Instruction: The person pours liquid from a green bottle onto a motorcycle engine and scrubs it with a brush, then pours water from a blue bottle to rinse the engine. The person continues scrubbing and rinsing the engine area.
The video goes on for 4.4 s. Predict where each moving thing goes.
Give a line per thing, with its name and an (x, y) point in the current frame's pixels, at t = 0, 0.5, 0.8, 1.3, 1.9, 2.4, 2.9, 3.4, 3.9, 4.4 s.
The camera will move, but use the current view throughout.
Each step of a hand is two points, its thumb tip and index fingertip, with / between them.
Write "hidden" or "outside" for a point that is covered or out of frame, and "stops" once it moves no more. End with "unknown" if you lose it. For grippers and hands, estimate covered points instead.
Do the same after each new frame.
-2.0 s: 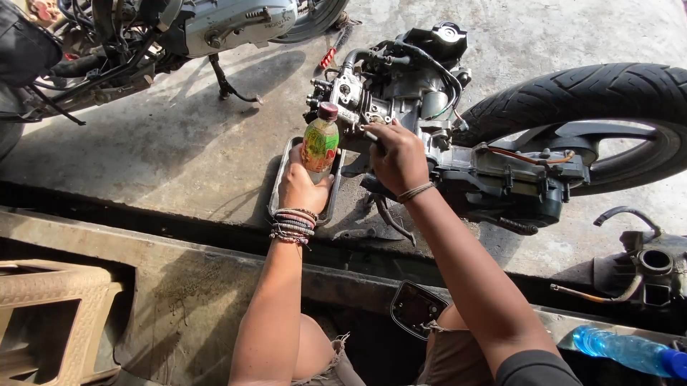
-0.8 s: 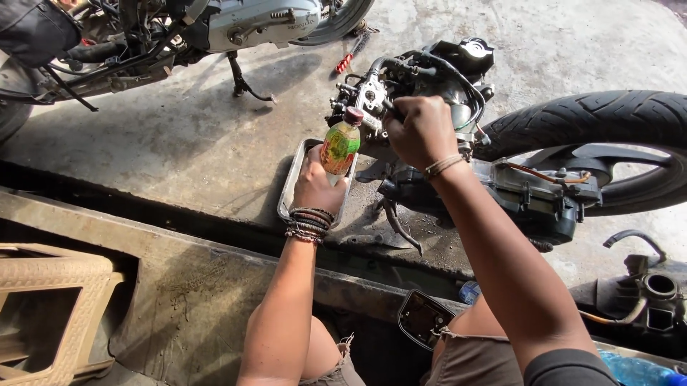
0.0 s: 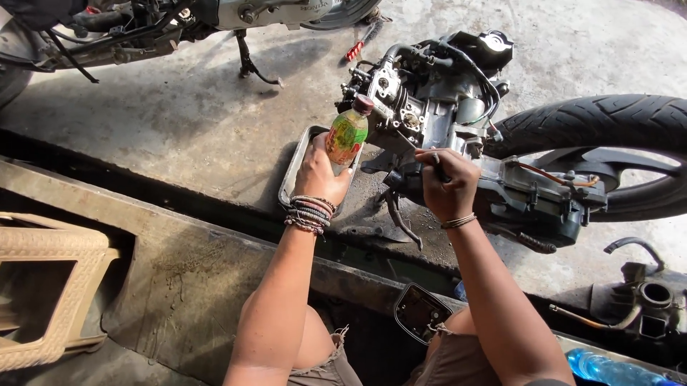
plastic bottle with green label: (346, 137) (357, 155) (354, 157) (350, 155) (354, 153) (358, 158) (369, 167) (364, 164) stops
small brush with black handle: (413, 146) (428, 145) (430, 148) (427, 156) (402, 157) (433, 153) (443, 147) (440, 146) (447, 147) (441, 147)
left hand: (345, 168)/(330, 137) (352, 186)/(341, 156) (351, 189)/(338, 158) (348, 188)/(333, 156) (354, 185)/(338, 152) (352, 186)/(342, 156) (357, 196)/(351, 164) (355, 195)/(347, 163) stops
right hand: (430, 163)/(415, 162) (445, 161)/(432, 156) (452, 162)/(436, 157) (441, 172)/(430, 173) (395, 186)/(391, 184) (444, 171)/(432, 174) (466, 158)/(449, 156) (456, 157)/(442, 157) (463, 158)/(450, 158) (457, 161)/(444, 161)

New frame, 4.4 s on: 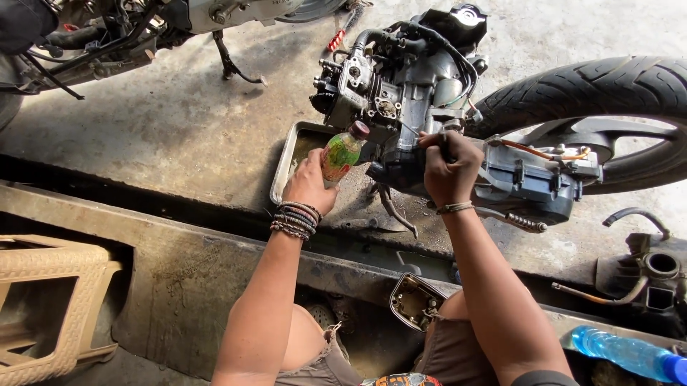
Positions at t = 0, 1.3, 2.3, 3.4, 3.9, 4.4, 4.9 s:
plastic bottle with green label: (339, 157) (374, 170) (343, 142) (349, 150) (349, 145) stops
small brush with black handle: (416, 134) (427, 134) (415, 145) (414, 137) (417, 146) (412, 153) (411, 139)
left hand: (336, 187)/(322, 156) (386, 183)/(372, 185) (354, 177)/(326, 145) (357, 178)/(333, 147) (361, 174)/(335, 143) (357, 173)/(332, 143) (355, 174)/(331, 144)
right hand: (435, 147)/(420, 148) (441, 147)/(428, 142) (427, 152)/(416, 155) (430, 149)/(418, 152) (431, 157)/(421, 163) (428, 167)/(417, 174) (420, 157)/(411, 163)

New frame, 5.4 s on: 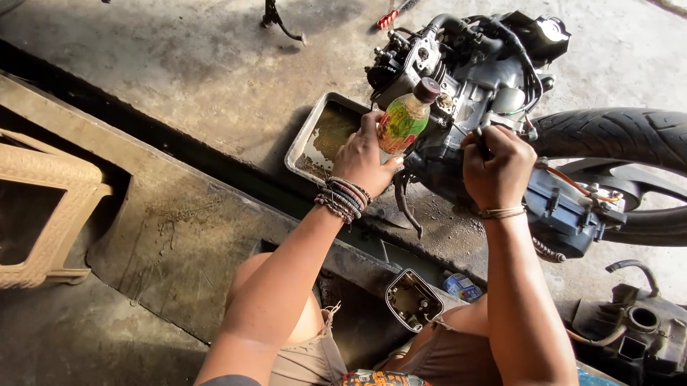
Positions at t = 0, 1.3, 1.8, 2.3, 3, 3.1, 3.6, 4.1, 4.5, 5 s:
plastic bottle with green label: (401, 124) (391, 121) (381, 118) (382, 122) (380, 126) (382, 125) (380, 130) (373, 124) (372, 123) (371, 119)
small brush with black handle: (465, 134) (429, 142) (442, 142) (452, 132) (471, 143) (467, 145) (465, 147) (461, 133) (435, 130) (426, 126)
left hand: (395, 156)/(384, 120) (390, 156)/(375, 116) (384, 156)/(364, 116) (381, 157)/(366, 118) (381, 161)/(365, 123) (380, 161)/(366, 122) (373, 162)/(363, 124) (369, 158)/(355, 121) (369, 155)/(355, 118) (366, 152)/(352, 117)
right hand: (475, 142)/(467, 147) (417, 163)/(414, 164) (436, 158)/(433, 161) (465, 148)/(452, 152) (485, 156)/(473, 156) (469, 156)/(462, 157) (470, 162)/(461, 160) (475, 147)/(463, 149) (448, 148)/(435, 153) (430, 145)/(421, 154)

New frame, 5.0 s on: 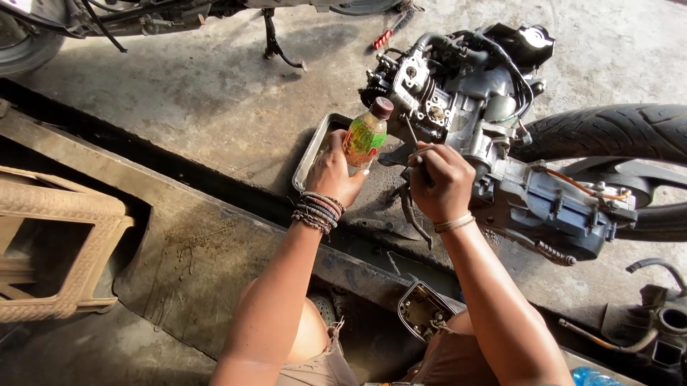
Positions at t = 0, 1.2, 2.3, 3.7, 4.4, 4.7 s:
plastic bottle with green label: (365, 139) (365, 140) (363, 140) (382, 154) (388, 153) (381, 145)
small brush with black handle: (415, 143) (435, 101) (448, 83) (449, 89) (443, 86) (459, 79)
left hand: (363, 170)/(347, 138) (359, 171)/(345, 136) (361, 169)/(348, 136) (392, 158)/(373, 163) (407, 151)/(405, 167) (394, 161)/(376, 149)
right hand: (421, 160)/(413, 169) (446, 103)/(431, 105) (467, 79)/(452, 76) (460, 98)/(445, 95) (454, 93)/(438, 91) (470, 77)/(455, 73)

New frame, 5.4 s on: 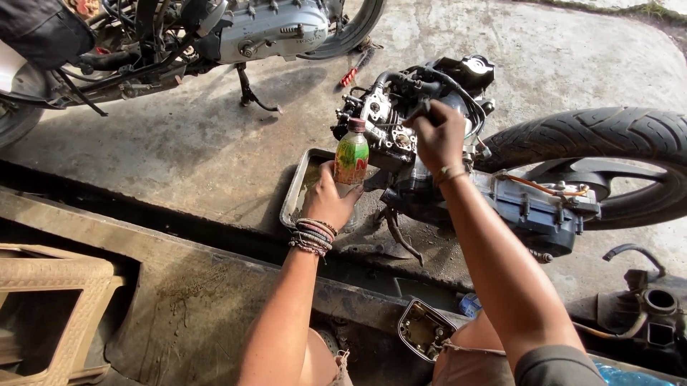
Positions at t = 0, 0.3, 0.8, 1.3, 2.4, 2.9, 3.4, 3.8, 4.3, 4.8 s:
small brush with black handle: (410, 118) (413, 105) (402, 123) (400, 99) (406, 115) (411, 128) (414, 107) (413, 98) (405, 96) (405, 100)
right hand: (418, 121)/(408, 121) (423, 104)/(412, 98) (401, 131)/(400, 130) (404, 99)/(406, 101) (400, 125)/(403, 126) (413, 128)/(422, 145) (428, 91)/(418, 103) (417, 92)/(420, 110) (409, 97)/(406, 109) (410, 101)/(405, 112)

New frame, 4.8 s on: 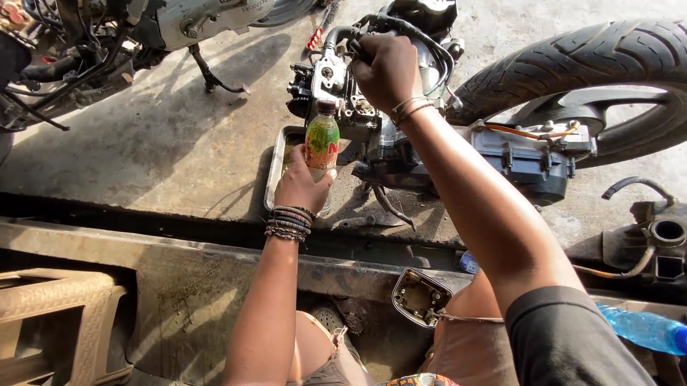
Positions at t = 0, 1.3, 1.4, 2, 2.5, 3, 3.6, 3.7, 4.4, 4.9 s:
small brush with black handle: (355, 57) (380, 55) (377, 60) (375, 60) (371, 55) (378, 101) (367, 92) (363, 87) (367, 96) (376, 122)
right hand: (361, 56)/(358, 71) (388, 50)/(375, 60) (385, 57)/(370, 69) (386, 47)/(380, 63) (377, 55)/(384, 73) (386, 103)/(378, 106) (373, 98)/(372, 107) (372, 89)/(373, 99) (376, 101)/(383, 112) (390, 128)/(379, 137)

